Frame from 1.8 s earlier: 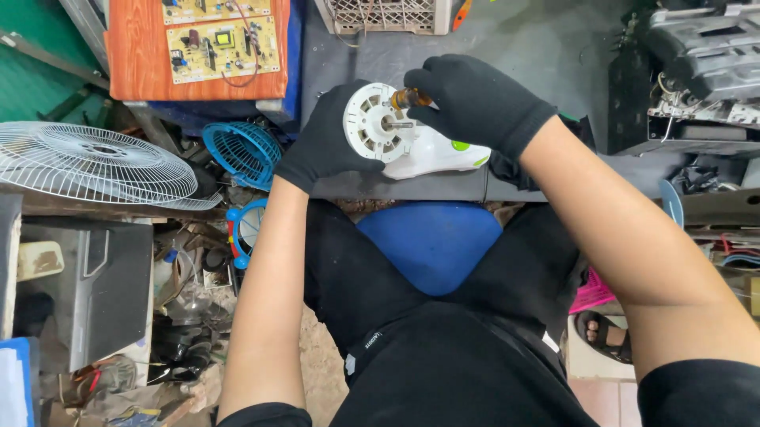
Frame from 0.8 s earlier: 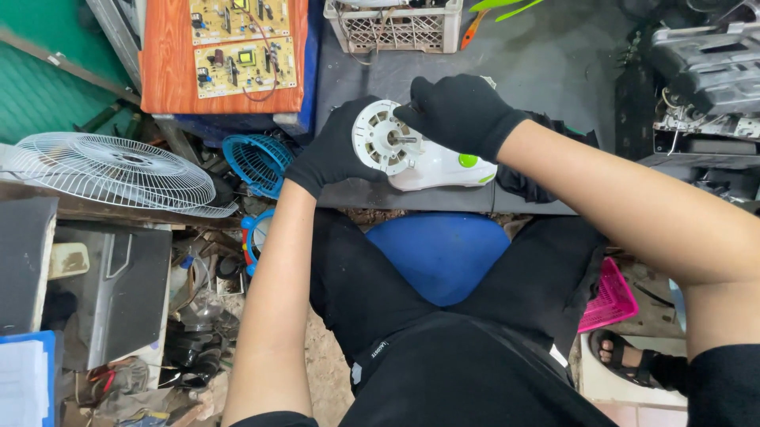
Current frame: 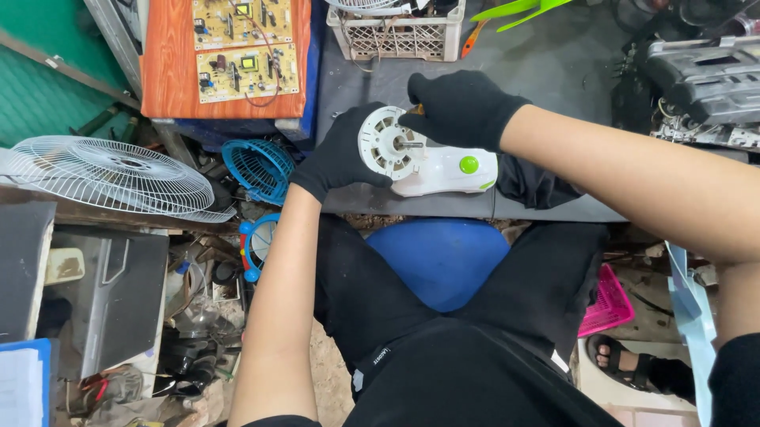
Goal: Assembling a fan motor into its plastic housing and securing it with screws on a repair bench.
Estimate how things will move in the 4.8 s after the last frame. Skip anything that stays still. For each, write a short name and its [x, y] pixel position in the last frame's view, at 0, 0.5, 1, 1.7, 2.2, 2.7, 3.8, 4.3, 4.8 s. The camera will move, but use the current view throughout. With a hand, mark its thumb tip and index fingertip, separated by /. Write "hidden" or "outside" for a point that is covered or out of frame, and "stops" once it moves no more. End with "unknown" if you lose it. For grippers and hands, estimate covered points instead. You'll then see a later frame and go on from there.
amber-handled screwdriver: [418, 111] [408, 119] [402, 114] [406, 120] [410, 119] [410, 111] [416, 120] [419, 112] [413, 119]
left hand: [396, 180]/[393, 108] [395, 179]/[389, 107] [397, 185]/[388, 104] [398, 184]/[386, 104] [401, 182]/[389, 101] [392, 178]/[390, 104] [395, 182]/[392, 108] [394, 162]/[388, 105] [379, 145]/[370, 106]
right hand: [407, 121]/[423, 102] [407, 111]/[428, 117] [407, 126]/[410, 113] [417, 127]/[426, 110] [407, 118]/[429, 114] [408, 122]/[434, 106] [418, 124]/[425, 107] [414, 117]/[429, 101] [408, 121]/[436, 130]

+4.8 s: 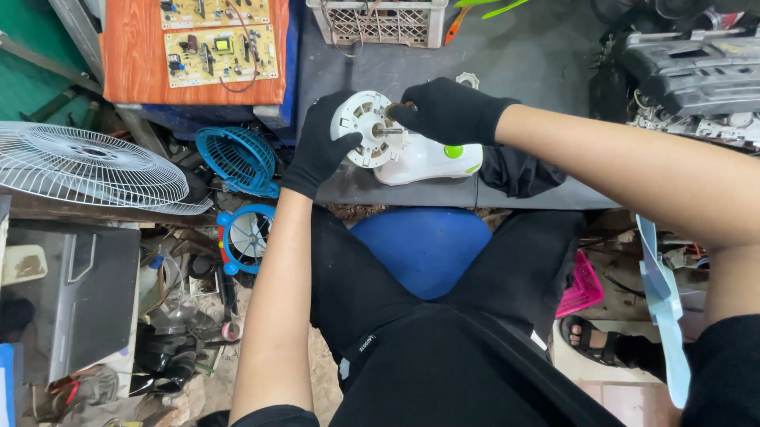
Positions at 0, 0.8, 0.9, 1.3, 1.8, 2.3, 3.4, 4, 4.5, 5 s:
white fan motor housing with neck and green button: [382, 134] [387, 137] [388, 137] [390, 134] [393, 130] [371, 128] [360, 130] [365, 131] stops
amber-handled screwdriver: [400, 109] [406, 105] [408, 105] [452, 82] [516, 137] [512, 123] stops
left hand: [364, 135]/[354, 94] [364, 126]/[357, 99] [364, 125]/[358, 99] [367, 124]/[362, 99] [365, 116]/[362, 95] [350, 116]/[357, 92] [338, 129]/[328, 102] [346, 133]/[329, 105] stops
right hand: [394, 111]/[422, 120] [410, 117]/[410, 101] [411, 118]/[413, 102] [448, 87]/[451, 90] [505, 130]/[519, 115] [369, 168]/[371, 89] [365, 172]/[376, 86] [364, 151]/[372, 87] [363, 158]/[372, 85] [372, 157]/[375, 84]

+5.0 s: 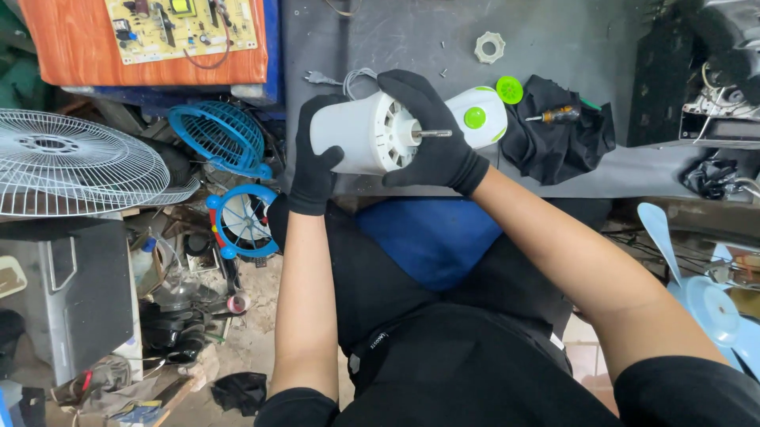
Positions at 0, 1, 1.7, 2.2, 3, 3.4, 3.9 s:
white fan motor housing with neck and green button: [373, 134] [404, 151] [407, 139] [398, 139] [392, 140] [390, 141] [398, 147]
amber-handled screwdriver: [556, 115] [557, 123] [574, 64] [472, 97] [441, 148] [433, 141] [435, 139]
left hand: [344, 146]/[330, 100] [375, 156]/[346, 123] [375, 137]/[353, 102] [368, 132]/[347, 96] [378, 131]/[354, 99] [381, 131]/[360, 98] [379, 140]/[363, 103]
right hand: [381, 170]/[385, 81] [545, 118]/[538, 104] [551, 75]/[582, 59] [452, 79]/[462, 70] [432, 144]/[428, 120] [424, 137]/[427, 119] [404, 129]/[430, 117]

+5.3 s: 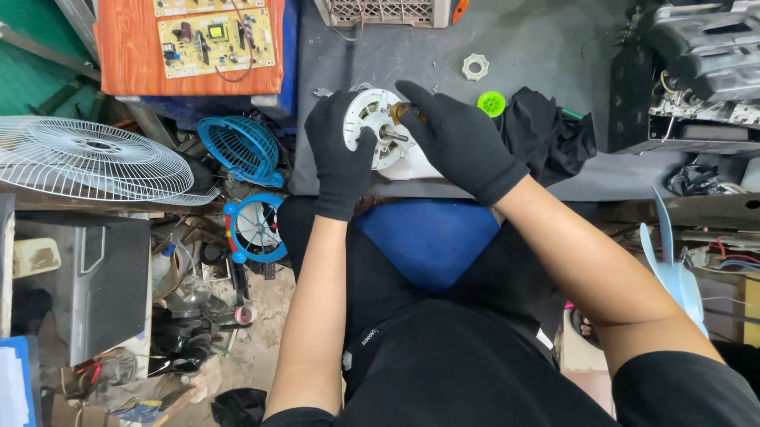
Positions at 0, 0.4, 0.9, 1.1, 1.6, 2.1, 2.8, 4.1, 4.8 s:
white fan motor housing with neck and green button: [382, 132] [382, 132] [380, 129] [381, 129] [377, 129] [381, 130] [390, 127] [397, 103] [390, 115]
amber-handled screwdriver: [404, 113] [404, 113] [404, 111] [402, 109] [402, 105] [409, 111] [423, 100] [511, 97] [513, 119]
left hand: [373, 124]/[356, 94] [373, 125]/[355, 93] [375, 125]/[355, 93] [374, 126]/[355, 93] [367, 129]/[355, 94] [365, 131]/[353, 96] [370, 122]/[357, 92] [363, 96]/[370, 78] [363, 102]/[368, 85]
right hand: [408, 114]/[404, 90] [408, 122]/[414, 104] [409, 122]/[408, 99] [407, 109]/[411, 92] [390, 113]/[410, 100] [399, 127]/[421, 102] [446, 100]/[439, 90] [517, 97]/[519, 98] [446, 102]/[442, 94]

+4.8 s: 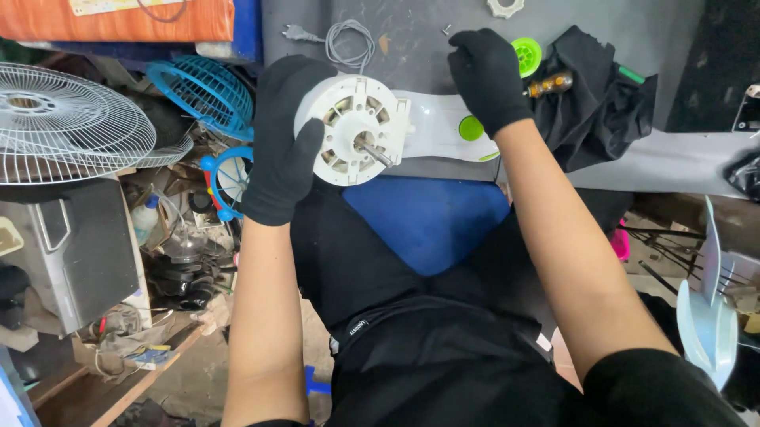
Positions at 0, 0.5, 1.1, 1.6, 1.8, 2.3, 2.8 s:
white fan motor housing with neck and green button: [365, 128] [360, 132] [355, 140] [353, 141] [339, 145] [335, 143] [328, 143]
small metal screw: [446, 30] [444, 31] [474, 27] [413, 131] [343, 183] [297, 207] hidden
left hand: [318, 120]/[333, 73] [317, 124]/[332, 75] [312, 129]/[328, 81] [309, 131]/[325, 82] [305, 133]/[326, 82] [303, 131]/[321, 83] [308, 127]/[321, 80]
right hand: [459, 56]/[453, 43] [449, 35]/[449, 33] [483, 31]/[477, 24] [428, 108]/[428, 102] [377, 140]/[372, 140] [344, 156]/[332, 162] [328, 149]/[318, 159]

